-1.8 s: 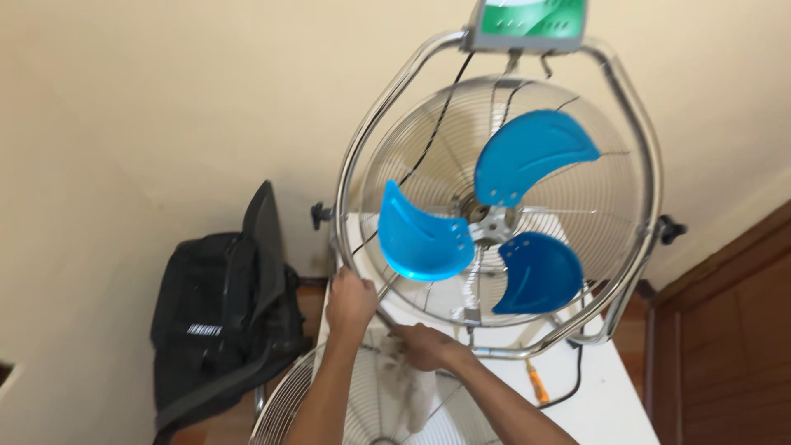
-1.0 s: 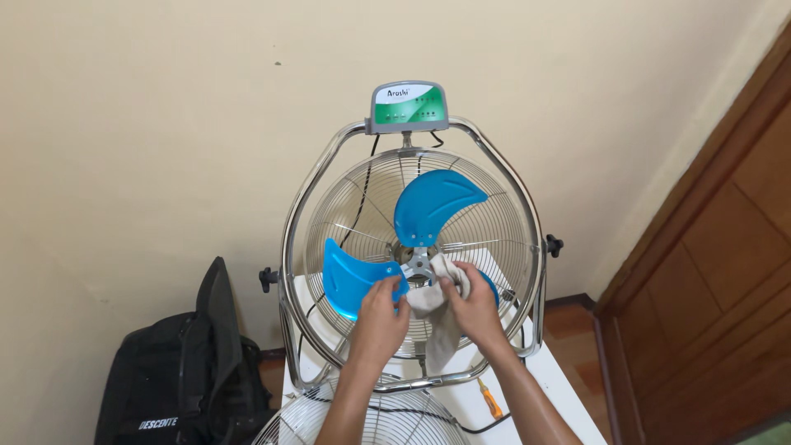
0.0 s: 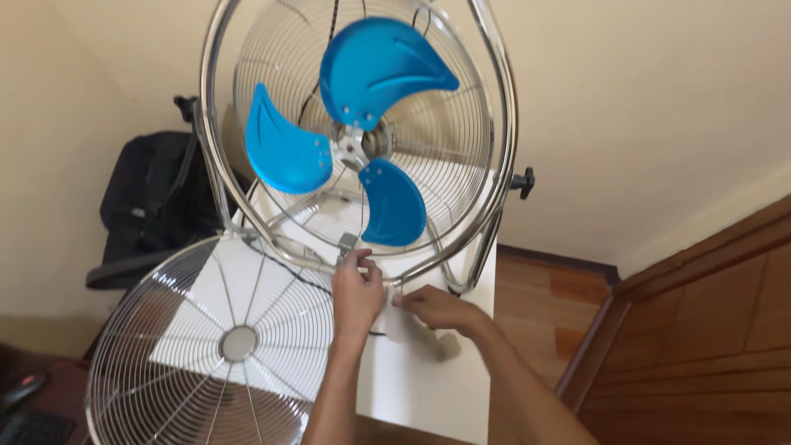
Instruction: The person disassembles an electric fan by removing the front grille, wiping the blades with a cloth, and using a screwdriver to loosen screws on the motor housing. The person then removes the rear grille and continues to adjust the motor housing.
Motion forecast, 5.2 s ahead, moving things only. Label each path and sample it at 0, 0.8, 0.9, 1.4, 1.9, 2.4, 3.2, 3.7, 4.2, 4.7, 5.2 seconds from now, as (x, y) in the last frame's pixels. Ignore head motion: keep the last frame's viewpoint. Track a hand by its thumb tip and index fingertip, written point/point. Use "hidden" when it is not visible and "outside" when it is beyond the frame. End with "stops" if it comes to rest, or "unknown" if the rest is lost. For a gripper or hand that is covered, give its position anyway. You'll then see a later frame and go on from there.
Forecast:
electric fan with blue blades: (358, 142) (358, 142) (358, 142) (358, 142) (379, 145) (385, 138) (395, 107) (400, 120) (406, 118) (337, 195) (337, 195)
off-white cloth: (414, 328) (399, 383) stops
orange-handled screwdriver: (394, 312) (401, 298) (412, 271) (467, 6) outside outside outside outside (410, 7) (456, 155) (370, 326)
left hand: (370, 263)/(367, 252) (394, 214)/(396, 197) (398, 179)/(402, 163) (430, 5)/outside outside outside (418, 2)/outside (428, 18)/outside outside (301, 322)/(296, 316) (277, 405)/(285, 410)
right hand: (401, 302)/(404, 305) (411, 307)/(422, 292) (418, 275)/(418, 270) outside outside outside outside outside outside (517, 115)/(494, 113) (417, 313)/(376, 301)

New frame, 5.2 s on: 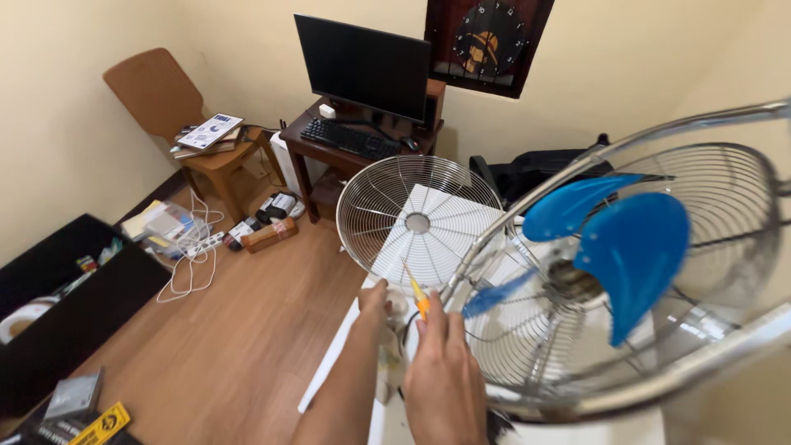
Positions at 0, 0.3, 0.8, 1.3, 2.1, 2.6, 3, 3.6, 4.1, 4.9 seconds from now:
round wire fan grille: (418, 222) (408, 216) (378, 219) (271, 208) hidden outside outside outside outside outside
orange-handled screwdriver: (420, 300) (433, 299) (433, 300) (504, 339) outside hidden hidden outside outside outside
left hand: (386, 281)/(383, 289) (395, 276)/(393, 280) (366, 274)/(363, 271) (284, 262)/(285, 264) outside (668, 432)/(616, 410) (551, 314)/(534, 299) (463, 372)/(489, 408) (459, 394)/(457, 373) (492, 416)/(490, 401)
right hand: (423, 326)/(435, 290) (433, 313)/(444, 284) (436, 317)/(443, 290) (475, 340)/(485, 360) outside outside outside outside outside outside

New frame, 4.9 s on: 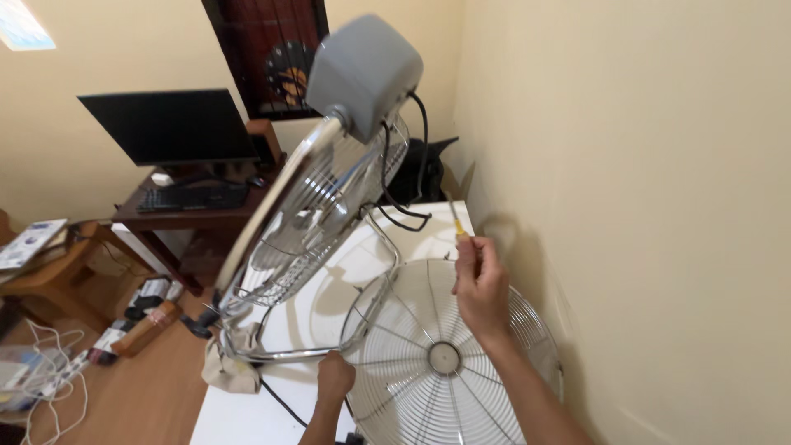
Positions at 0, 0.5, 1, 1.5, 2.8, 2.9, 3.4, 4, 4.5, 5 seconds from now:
electric fan with blue blades: (315, 216) (305, 232) (341, 196) (330, 194) (328, 198) (326, 199) (317, 203) (309, 179) (314, 182) (308, 190)
round wire fan grille: (444, 358) (419, 274) stops
orange-handled screwdriver: (460, 231) (429, 179) (431, 53) (343, 12) (388, 28) (377, 23) (326, 22) (334, 60) (332, 74) (328, 85)
left hand: (343, 371)/(342, 361) (378, 125)/(373, 99) (395, 92)/(320, 14) (345, 48)/(268, 7) (299, 125)/(281, 165) (286, 117)/(275, 164) (219, 90)/(233, 144) (223, 62)/(182, 43) (294, 39)/(266, 4) (292, 44)/(262, 8)
right hand: (464, 247)/(457, 254) (430, 178)/(427, 170) (407, 66)/(419, 29) (327, 23)/(340, 23) (382, 32)/(387, 62) (372, 26)/(378, 59) (318, 28)/(335, 51) (352, 58)/(352, 75) (328, 68)/(329, 69) (323, 78)/(326, 79)

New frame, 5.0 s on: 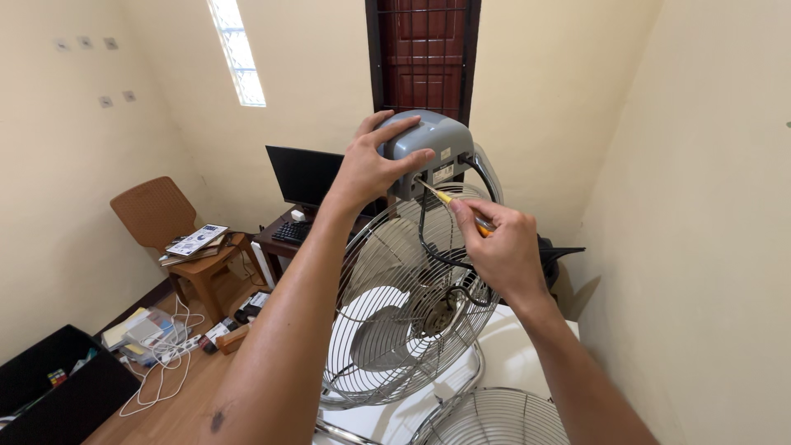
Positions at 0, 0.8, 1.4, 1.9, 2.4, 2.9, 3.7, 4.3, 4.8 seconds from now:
orange-handled screwdriver: (457, 208) (455, 208) (456, 195) (459, 199) (459, 185) (463, 188) (452, 195) (464, 183) (502, 180)
left hand: (433, 160)/(416, 122) (431, 158)/(416, 121) (432, 167)/(419, 126) (430, 176)/(422, 122) (416, 194)/(438, 138) (414, 194)/(426, 157) (418, 192)/(424, 173) (415, 190)/(420, 181) (416, 184)/(415, 181)
right hand: (454, 203)/(457, 199) (453, 208)/(456, 205) (460, 203)/(458, 187) (457, 191)/(465, 208) (452, 181)/(454, 166) (464, 179)/(469, 181) (453, 193)/(465, 203) (452, 191)/(454, 175) (487, 187)/(497, 171)

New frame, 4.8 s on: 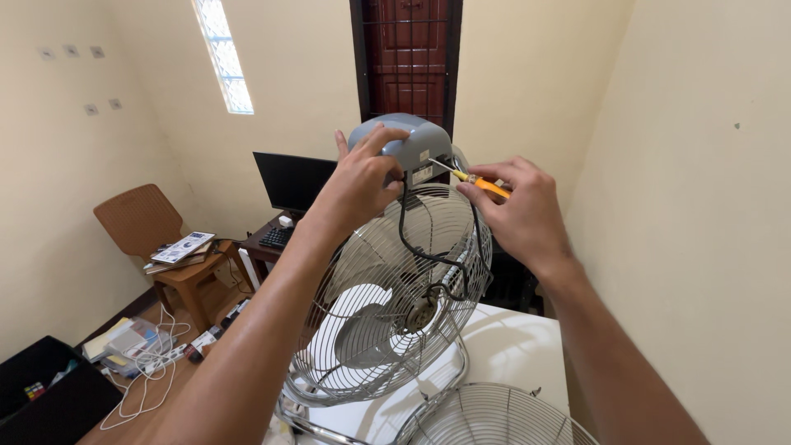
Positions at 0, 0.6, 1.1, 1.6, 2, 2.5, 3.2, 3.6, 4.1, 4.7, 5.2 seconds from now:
orange-handled screwdriver: (473, 180) (467, 195) (453, 197) (458, 193) (460, 196) (459, 204) (447, 204) (441, 203) (441, 206) (496, 182) (491, 183)
left hand: (394, 185)/(394, 183) (390, 189)/(400, 166) (391, 188)/(400, 182) (401, 186)/(400, 172) (405, 178)/(408, 161) (400, 184)/(405, 162) (394, 192)/(404, 184) (392, 195)/(402, 186) (394, 189)/(398, 186) (434, 150)/(440, 146) (444, 126)/(442, 133)
right hand: (459, 187)/(469, 173) (458, 196)/(466, 189) (452, 204)/(451, 186) (456, 197)/(456, 184) (456, 197)/(458, 186) (457, 206)/(457, 196) (442, 209)/(441, 190) (439, 210)/(432, 189) (439, 205)/(439, 195) (495, 181)/(494, 181) (488, 182)/(489, 173)

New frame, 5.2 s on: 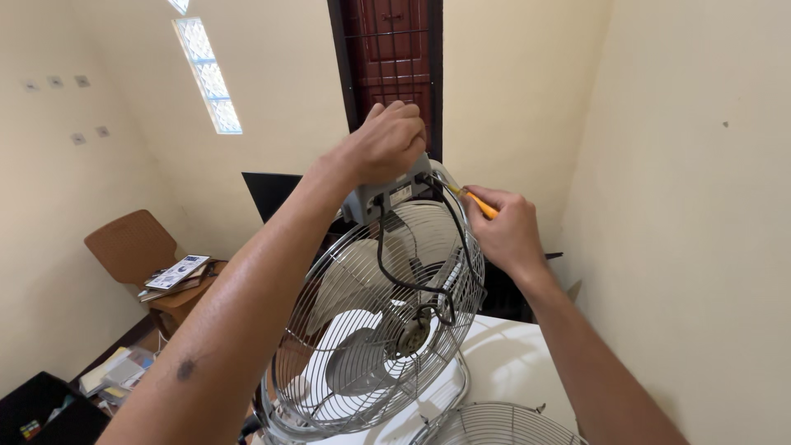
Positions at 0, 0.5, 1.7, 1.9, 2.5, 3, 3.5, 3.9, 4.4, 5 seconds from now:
electric fan with blue blades: (381, 319) (384, 316) (378, 317) (381, 318) (381, 318) (383, 316) (382, 314) (381, 317) (380, 316) (377, 294)
orange-handled screwdriver: (470, 198) (465, 196) (463, 174) (463, 177) (464, 185) (466, 186) (472, 179) (471, 186) (466, 190) (539, 224)
left hand: (418, 143)/(416, 149) (415, 194)/(427, 167) (413, 192)/(424, 171) (414, 191)/(425, 171) (415, 194)/(426, 173) (417, 193)/(425, 177) (415, 192)/(425, 175) (416, 169)/(425, 177) (415, 180)/(422, 176) (475, 209)/(479, 202)
right hand: (466, 198)/(467, 188) (463, 198)/(462, 187) (449, 174)/(454, 167) (461, 167)/(464, 176) (468, 170)/(468, 186) (456, 187)/(458, 169) (460, 170)/(470, 157) (458, 167)/(466, 161) (454, 179)/(464, 169) (540, 224)/(540, 225)

